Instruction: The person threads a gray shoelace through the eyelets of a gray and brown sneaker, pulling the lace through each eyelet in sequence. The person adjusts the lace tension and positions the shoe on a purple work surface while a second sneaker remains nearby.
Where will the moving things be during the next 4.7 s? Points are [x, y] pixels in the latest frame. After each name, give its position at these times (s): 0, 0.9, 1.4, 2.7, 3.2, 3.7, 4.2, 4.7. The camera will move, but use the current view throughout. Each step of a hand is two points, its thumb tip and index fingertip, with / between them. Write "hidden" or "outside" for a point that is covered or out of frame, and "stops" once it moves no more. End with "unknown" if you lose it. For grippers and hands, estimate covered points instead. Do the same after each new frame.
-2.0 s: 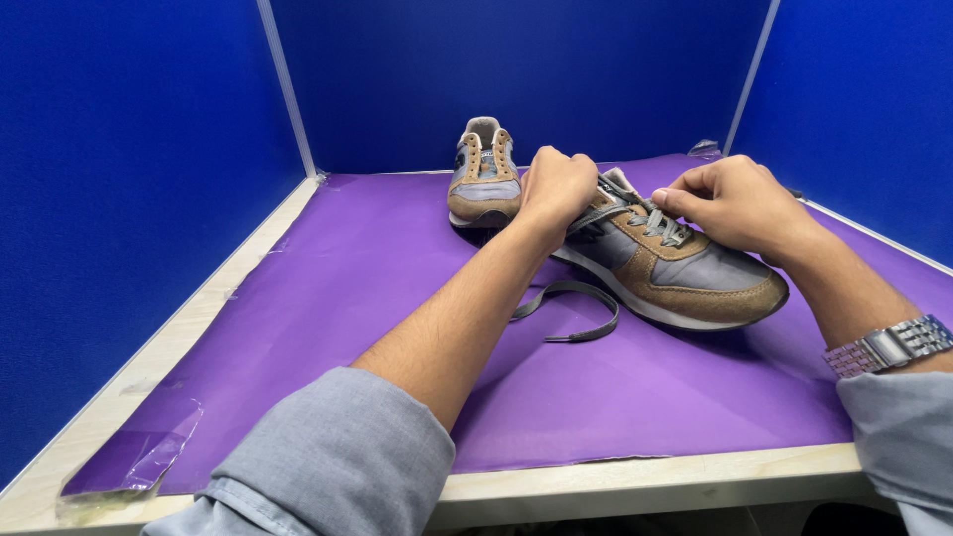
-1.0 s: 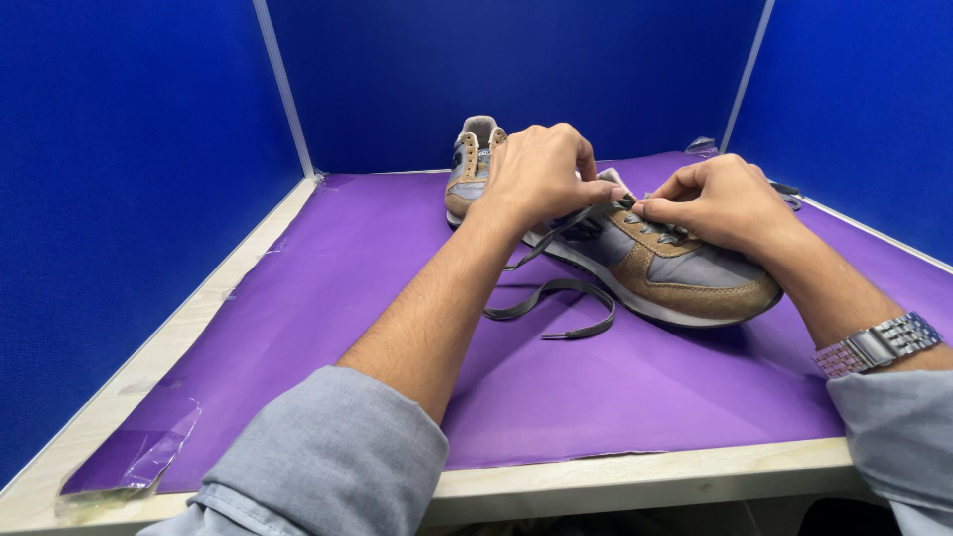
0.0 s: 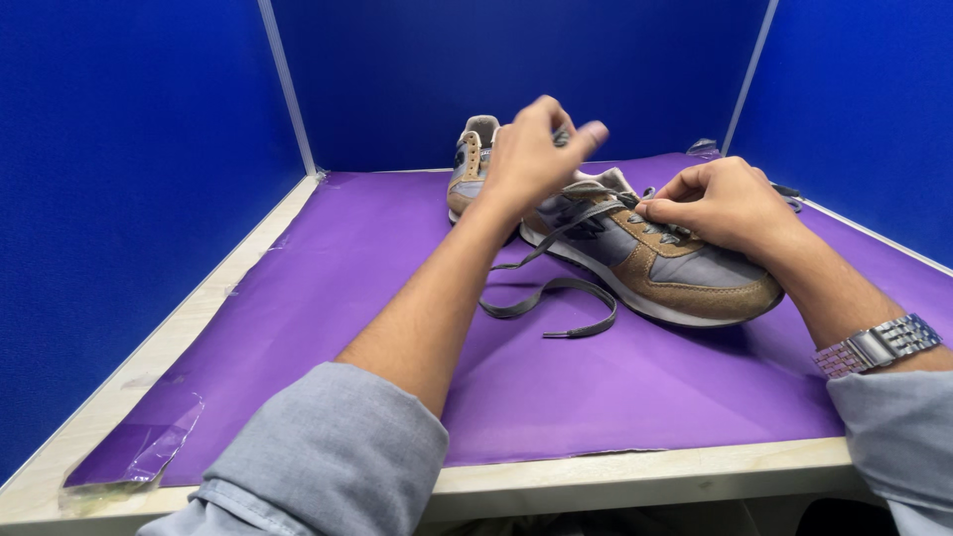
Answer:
gray shoelace: [593, 211] [595, 211] [592, 215] [590, 235] [598, 224] stops
left hand: [598, 128]/[567, 145] [548, 133]/[536, 138] [540, 108]/[551, 129] [641, 201]/[621, 201] [630, 191]/[615, 202] [622, 185]/[607, 194] [613, 178]/[614, 190] [613, 167]/[605, 185]
right hand: [643, 211]/[659, 208] [644, 213]/[665, 212] [647, 213]/[663, 213] [657, 196]/[662, 204] [654, 205]/[650, 201] [648, 209]/[652, 203] [651, 200]/[659, 198] [650, 200]/[657, 200]

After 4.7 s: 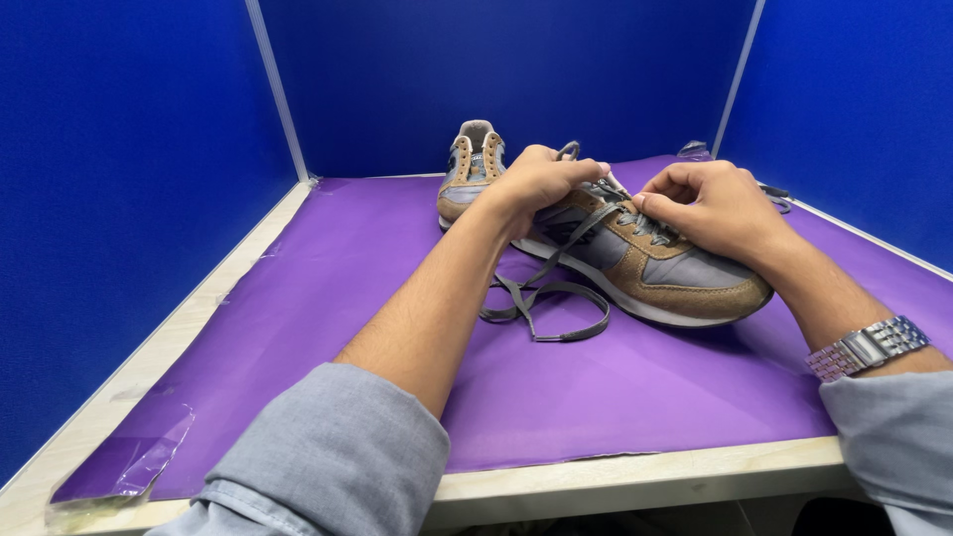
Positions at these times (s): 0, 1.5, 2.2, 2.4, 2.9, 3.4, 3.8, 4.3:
gray shoelace: [585, 225] [550, 274] [575, 147] [607, 192] [613, 162] [618, 209] [608, 177] [632, 207]
left hand: [601, 170]/[594, 188] [585, 251]/[573, 251] [535, 97]/[538, 139] [618, 167]/[609, 201] [572, 150]/[573, 183] [617, 199]/[601, 213] [585, 136]/[576, 150] [627, 158]/[615, 188]
right hand: [638, 202]/[645, 202] [613, 229]/[592, 201] [677, 173]/[665, 151] [625, 195]/[607, 182] [734, 159]/[725, 183] [632, 199]/[620, 204] [642, 200]/[632, 210] [634, 185]/[632, 181]

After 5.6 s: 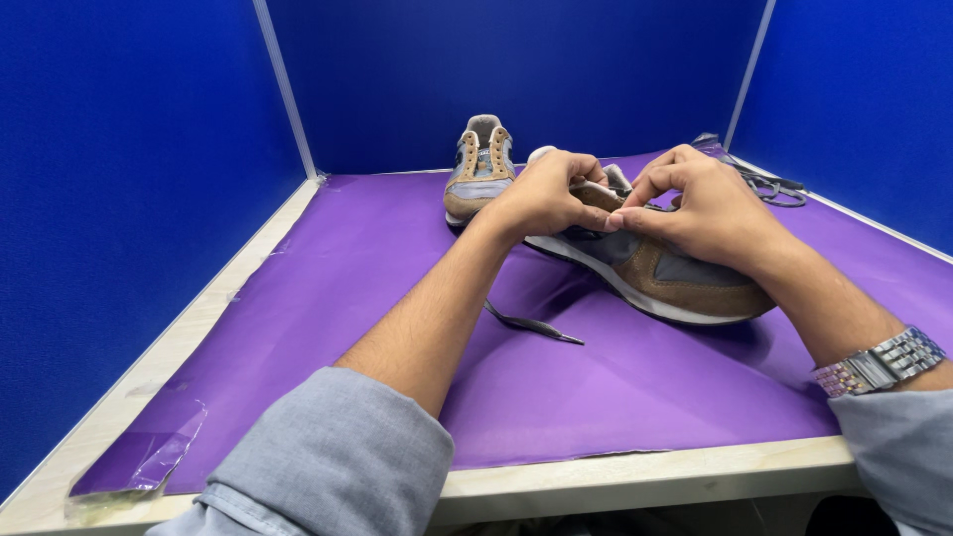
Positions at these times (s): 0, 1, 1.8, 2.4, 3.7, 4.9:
gray shoelace: [622, 211] [646, 226] [646, 193] [669, 213] [671, 190] [645, 196]
left hand: [618, 229]/[600, 200] [612, 218]/[602, 198] [611, 217]/[606, 197] [614, 217]/[609, 197] [612, 202]/[611, 200] [617, 201]/[612, 201]
right hand: [617, 226]/[634, 213] [633, 206]/[611, 193] [689, 162]/[692, 160] [760, 179]/[765, 169] [780, 162]/[786, 158] [667, 166]/[669, 177]

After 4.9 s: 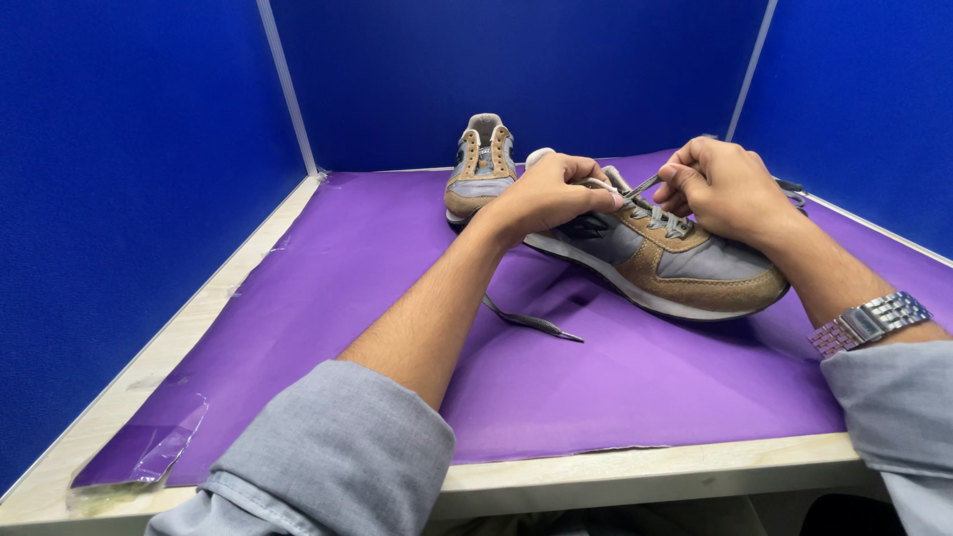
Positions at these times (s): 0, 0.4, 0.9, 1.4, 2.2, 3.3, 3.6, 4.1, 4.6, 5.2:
gray and brown sneaker: [655, 256] [655, 256] [656, 258] [659, 260] [653, 266] [657, 267] [633, 265] [610, 267] [615, 268] [616, 273]
gray shoelace: [645, 197] [644, 197] [642, 194] [642, 193] [642, 203] [642, 204] [619, 202] [600, 205] [604, 206] [604, 211]
left hand: [618, 202]/[612, 202] [619, 201]/[600, 200] [621, 168]/[582, 190] [608, 175]/[613, 177] [618, 170]/[620, 136] [607, 170]/[609, 179] [592, 162]/[592, 178] [571, 162]/[574, 179] [578, 158]/[571, 180] [609, 190]/[581, 184]
right hand: [668, 167]/[669, 178] [678, 165]/[675, 178] [673, 158]/[671, 169] [675, 153]/[675, 164] [667, 168]/[670, 190] [660, 170]/[665, 195] [649, 168]/[649, 189] [634, 183]/[628, 207] stops

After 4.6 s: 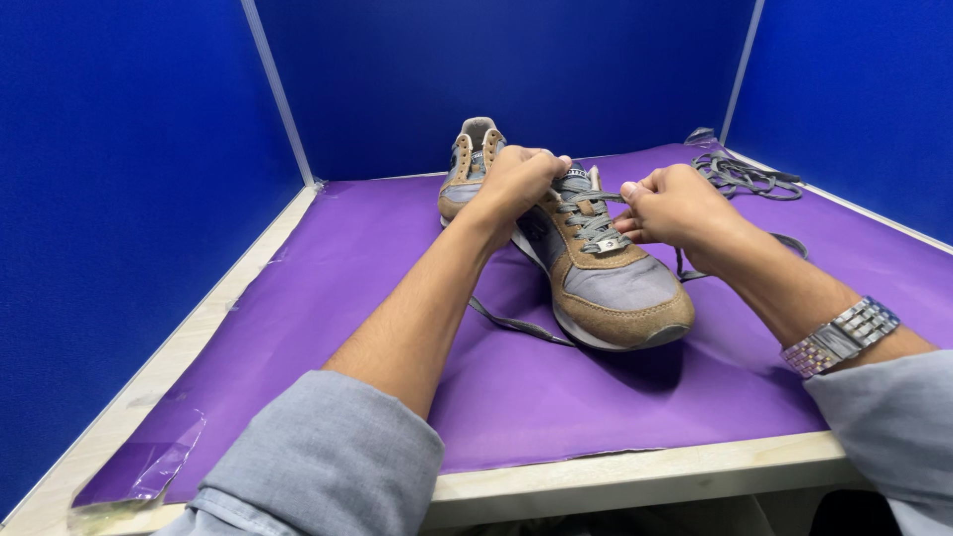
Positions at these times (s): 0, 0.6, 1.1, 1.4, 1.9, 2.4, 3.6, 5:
gray shoelace: [596, 207] [596, 212] [598, 211] [598, 214] [622, 216] [630, 210] [619, 221] [617, 219]
left hand: [566, 160]/[560, 183] [597, 191]/[570, 186] [593, 192]/[571, 182] [592, 185]/[578, 183] [598, 207]/[582, 185] [594, 208]/[578, 191] [596, 207]/[575, 187] [590, 209]/[593, 202]
right hand: [622, 186]/[618, 210] [626, 187]/[622, 213] [621, 184]/[619, 207] [625, 189]/[622, 211] [667, 199]/[661, 199] [726, 237]/[714, 226] [617, 202]/[618, 201] [611, 202]/[602, 183]

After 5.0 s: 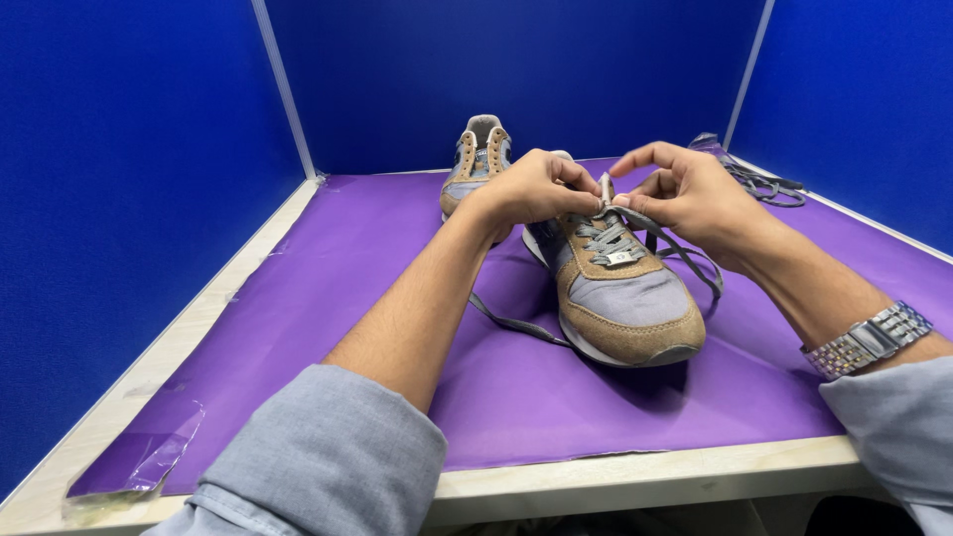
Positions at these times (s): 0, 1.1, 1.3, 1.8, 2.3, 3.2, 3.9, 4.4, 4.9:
gray shoelace: [625, 220] [624, 219] [622, 220] [621, 214] [618, 213] [620, 220] [619, 209] [637, 198] [632, 218]
left hand: [597, 209]/[601, 203] [570, 163]/[575, 177] [571, 161]/[576, 170] [609, 200]/[601, 206] [597, 194]/[599, 206] [602, 207]/[596, 204] [616, 200]/[604, 203] [606, 199]/[595, 205] [613, 200]/[597, 205]
right hand: [620, 203]/[611, 183] [615, 205]/[603, 184] [595, 189]/[596, 180] [624, 137]/[622, 139] [643, 118]/[640, 122] [615, 124]/[606, 131] [742, 60]/[736, 67] [819, 97]/[813, 103] [620, 187]/[614, 187]

